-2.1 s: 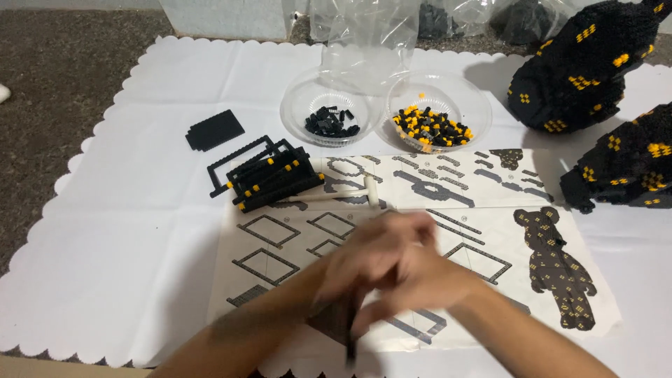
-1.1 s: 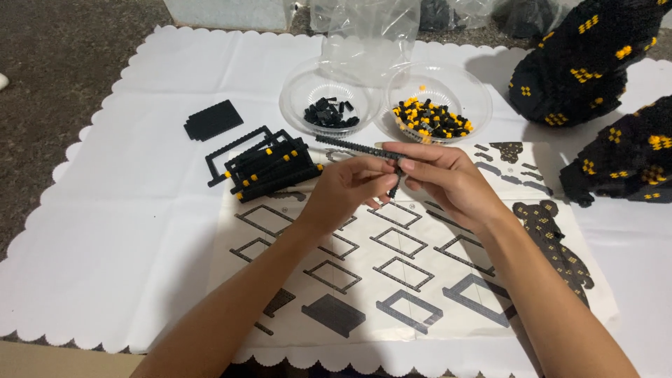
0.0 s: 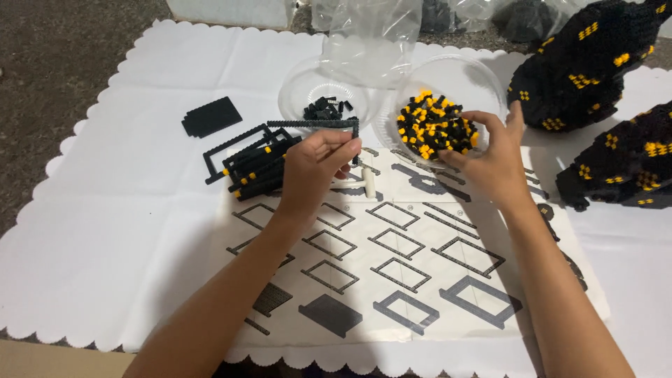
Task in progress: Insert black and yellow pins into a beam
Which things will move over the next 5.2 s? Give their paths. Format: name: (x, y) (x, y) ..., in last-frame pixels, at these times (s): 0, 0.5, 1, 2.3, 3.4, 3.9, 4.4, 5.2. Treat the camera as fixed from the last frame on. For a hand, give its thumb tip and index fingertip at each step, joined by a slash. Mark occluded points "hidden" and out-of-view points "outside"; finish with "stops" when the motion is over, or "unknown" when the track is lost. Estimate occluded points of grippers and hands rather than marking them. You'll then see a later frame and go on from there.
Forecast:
L-shaped black brick beam: (326, 124) (329, 126) (330, 126) (344, 140) (358, 151) (362, 153) stops
left hand: (361, 141)/(355, 139) (361, 144)/(356, 141) (362, 144)/(357, 141) (375, 160)/(376, 164) (390, 165)/(388, 161) (392, 171)/(394, 164) stops
right hand: (442, 155)/(464, 117) (440, 147)/(461, 118) (433, 151)/(453, 121) (473, 117)/(473, 117) (398, 199)/(401, 181) (401, 198)/(413, 182) stops

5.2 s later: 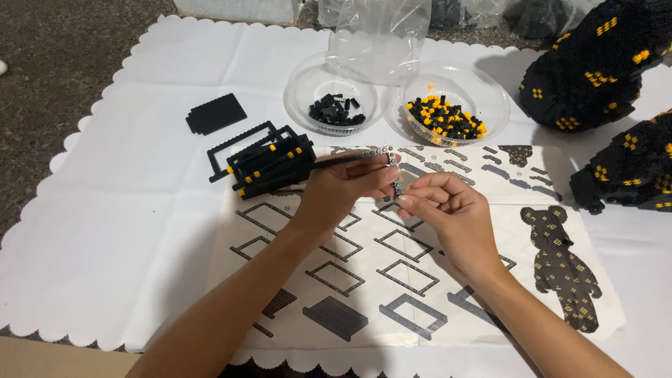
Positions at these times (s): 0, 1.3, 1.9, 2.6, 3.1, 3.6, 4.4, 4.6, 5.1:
L-shaped black brick beam: (362, 155) (364, 155) (364, 156) (364, 155) (369, 159) (367, 163) (381, 148) (376, 149) (250, 92)
left hand: (394, 173)/(395, 165) (394, 174)/(394, 166) (395, 175)/(394, 165) (393, 174)/(395, 168) (397, 178)/(395, 173) (400, 181)/(401, 171) (402, 184)/(405, 171) (399, 178)/(401, 167) (283, 92)/(297, 91)
right hand: (400, 202)/(412, 186) (400, 204)/(411, 188) (399, 203)/(410, 187) (400, 204)/(410, 188) (401, 202)/(412, 185) (403, 205)/(414, 180) (410, 191)/(424, 171) (408, 193)/(421, 179) (472, 154)/(469, 154)

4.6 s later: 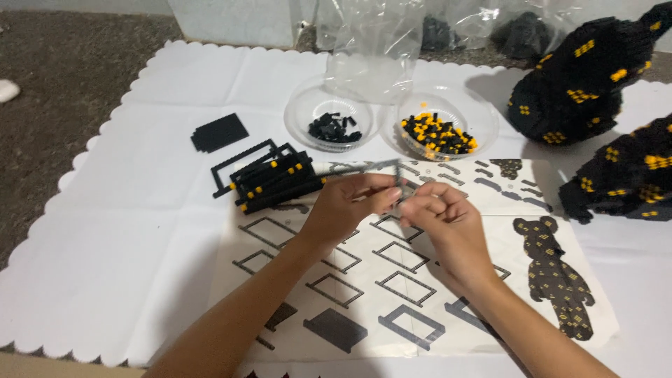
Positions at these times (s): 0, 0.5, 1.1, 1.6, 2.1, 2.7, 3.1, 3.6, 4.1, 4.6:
L-shaped black brick beam: (372, 166) (253, 115) (287, 129) (286, 129) (280, 123) (282, 125) (286, 123) (290, 128) (290, 127) (266, 123)
left hand: (394, 192)/(396, 182) (284, 115)/(297, 113) (329, 140)/(342, 143) (326, 137)/(337, 139) (322, 133)/(334, 136) (321, 138)/(334, 138) (325, 138)/(338, 133) (332, 139)/(341, 138) (332, 138)/(342, 140) (310, 132)/(326, 134)
right hand: (403, 207)/(415, 193) (462, 169)/(459, 169) (500, 144)/(500, 148) (461, 114)/(462, 104) (430, 122)/(425, 113) (443, 109)/(439, 111) (432, 125)/(430, 117) (447, 112)/(436, 90) (446, 132)/(433, 116) (422, 88)/(415, 89)

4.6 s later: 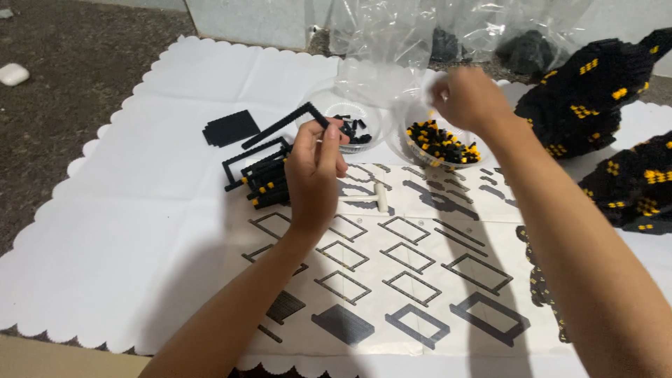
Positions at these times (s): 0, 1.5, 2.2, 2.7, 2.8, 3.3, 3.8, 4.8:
L-shaped black brick beam: (287, 120) (347, 158) (360, 169) stops
left hand: (330, 130)/(344, 134) (390, 174)/(392, 176) (397, 189)/(399, 186) (401, 193)/(398, 192) stops
right hand: (433, 96)/(427, 97) (408, 211)/(412, 196) (405, 214)/(408, 198) stops

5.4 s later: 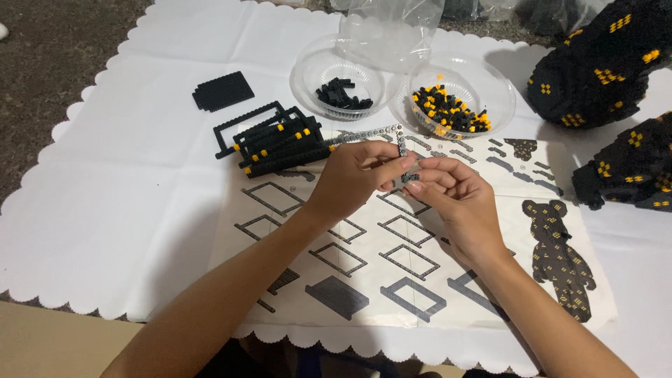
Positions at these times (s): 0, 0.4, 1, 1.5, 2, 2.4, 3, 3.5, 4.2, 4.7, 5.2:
L-shaped black brick beam: (369, 133) (370, 134) (373, 137) (380, 144) (381, 145) (383, 145) (422, 110) (393, 178) hidden hidden (401, 189)
small white plastic hammer: hidden hidden hidden hidden hidden hidden (383, 172) (422, 189) (404, 199) (403, 199) (408, 201)
small black brick piece: (411, 177) (410, 179) (416, 179) (419, 179) hidden hidden hidden hidden (397, 214) stops
left hand: (408, 161)/(406, 161) (409, 163)/(407, 162) (414, 167)/(410, 164) (418, 173)/(418, 164) (421, 174)/(417, 168) (425, 176)/(421, 171) (379, 178)/(381, 160) (406, 191)/(419, 192) (399, 203)/(391, 209) (396, 205)/(390, 204) (401, 205)/(396, 206)
right hand: (411, 189)/(421, 166) (411, 189)/(420, 165) (412, 187)/(420, 163) (411, 186)/(422, 163) (414, 186)/(426, 162) (417, 185)/(427, 161) (447, 168)/(440, 156) (405, 204)/(403, 203) (409, 221)/(402, 194) stops

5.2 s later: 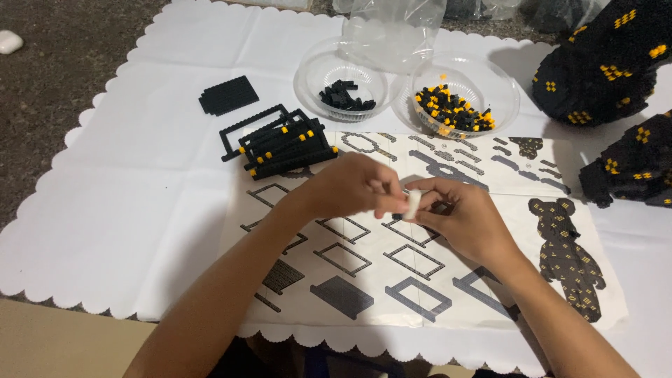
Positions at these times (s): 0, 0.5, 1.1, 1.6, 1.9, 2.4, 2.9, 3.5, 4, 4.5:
L-shaped black brick beam: (403, 192) (401, 184) (404, 190) (401, 178) (400, 172) (401, 130) (394, 121) (401, 120) stops
small white plastic hammer: (411, 204) (405, 206) (402, 200) (403, 197) (397, 150) (390, 184) hidden hidden hidden hidden
small black brick piece: (398, 216) (397, 216) (396, 216) (397, 214) (404, 199) (423, 176) (419, 179) stops
left hand: (403, 208)/(398, 209) (398, 211)/(395, 212) (394, 204)/(392, 211) (397, 200)/(393, 199) (393, 153)/(390, 148) (392, 179)/(392, 170) (412, 180)/(411, 172) stops
right hand: (414, 220)/(405, 194) (412, 220)/(404, 191) (410, 222)/(404, 193) (410, 219)/(401, 191) (416, 209)/(413, 178) (435, 185)/(446, 157) (431, 186)/(441, 163) (428, 187)/(437, 162) stops

